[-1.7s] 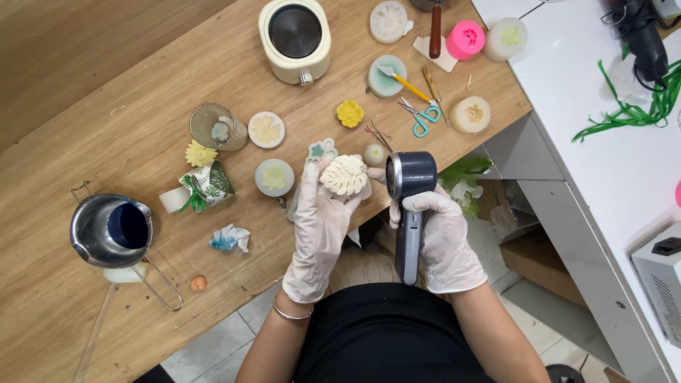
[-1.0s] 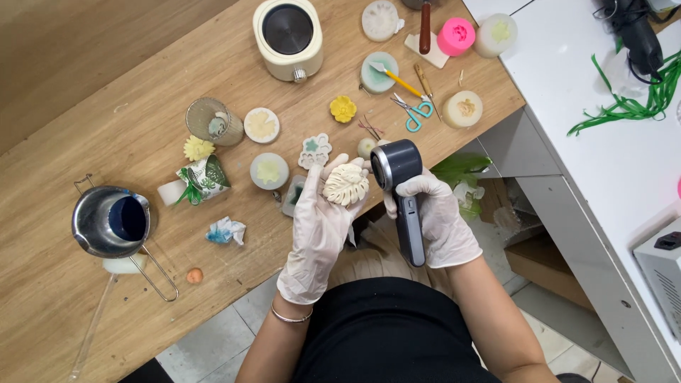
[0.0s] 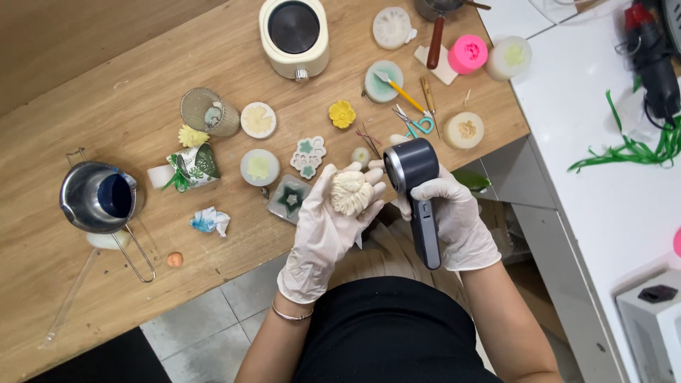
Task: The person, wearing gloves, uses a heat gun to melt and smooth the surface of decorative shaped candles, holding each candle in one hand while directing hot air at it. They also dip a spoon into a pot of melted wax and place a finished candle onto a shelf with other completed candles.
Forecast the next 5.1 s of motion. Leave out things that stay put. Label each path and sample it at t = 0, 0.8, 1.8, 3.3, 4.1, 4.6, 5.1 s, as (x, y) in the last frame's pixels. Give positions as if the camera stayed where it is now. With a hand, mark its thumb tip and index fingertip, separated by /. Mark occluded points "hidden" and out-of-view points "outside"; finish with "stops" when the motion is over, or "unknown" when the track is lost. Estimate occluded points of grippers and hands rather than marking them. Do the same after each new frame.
white leaf-shaped candle: (351, 193) (358, 178) (355, 173) (371, 162) (379, 173) (353, 201) (348, 203)
dark blue handheld air blower: (418, 189) (420, 157) (413, 146) (423, 150) (435, 158) (422, 145) (435, 153)
left hand: (322, 170)/(357, 161) (334, 157)/(366, 155) (341, 150)/(363, 149) (356, 149)/(369, 141) (362, 169)/(368, 163) (331, 208)/(340, 191) (324, 216)/(334, 188)
right hand: (423, 191)/(396, 144) (423, 175)/(380, 122) (419, 165)/(376, 115) (423, 154)/(399, 135) (433, 170)/(416, 149) (421, 159)/(402, 129) (436, 163)/(403, 133)

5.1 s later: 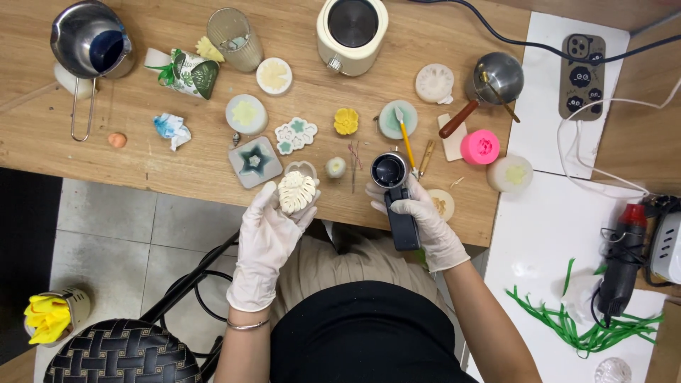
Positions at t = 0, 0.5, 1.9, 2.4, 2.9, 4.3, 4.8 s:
white leaf-shaped candle: (296, 191) (292, 196) outside outside hidden hidden hidden
dark blue handheld air blower: (396, 195) (399, 207) hidden (49, 211) stops
left hand: (265, 187)/(294, 172) (266, 192)/(289, 176) outside outside unknown

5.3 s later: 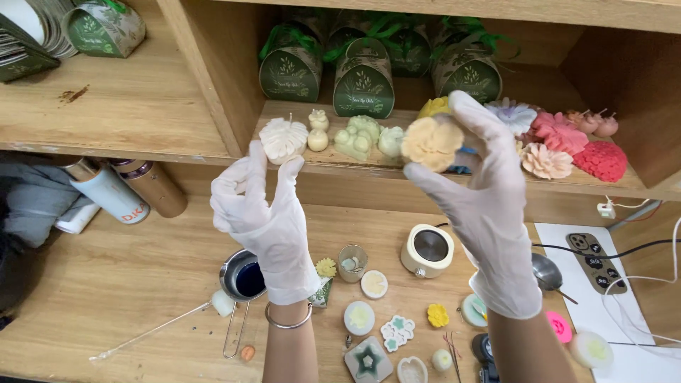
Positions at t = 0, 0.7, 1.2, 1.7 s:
left hand: (294, 162)/(258, 146) (333, 312)/(322, 290) (361, 350)/(357, 330) outside
right hand: (410, 170)/(458, 105) (404, 155)/(431, 128) (467, 278)/(468, 260) outside/(548, 364)

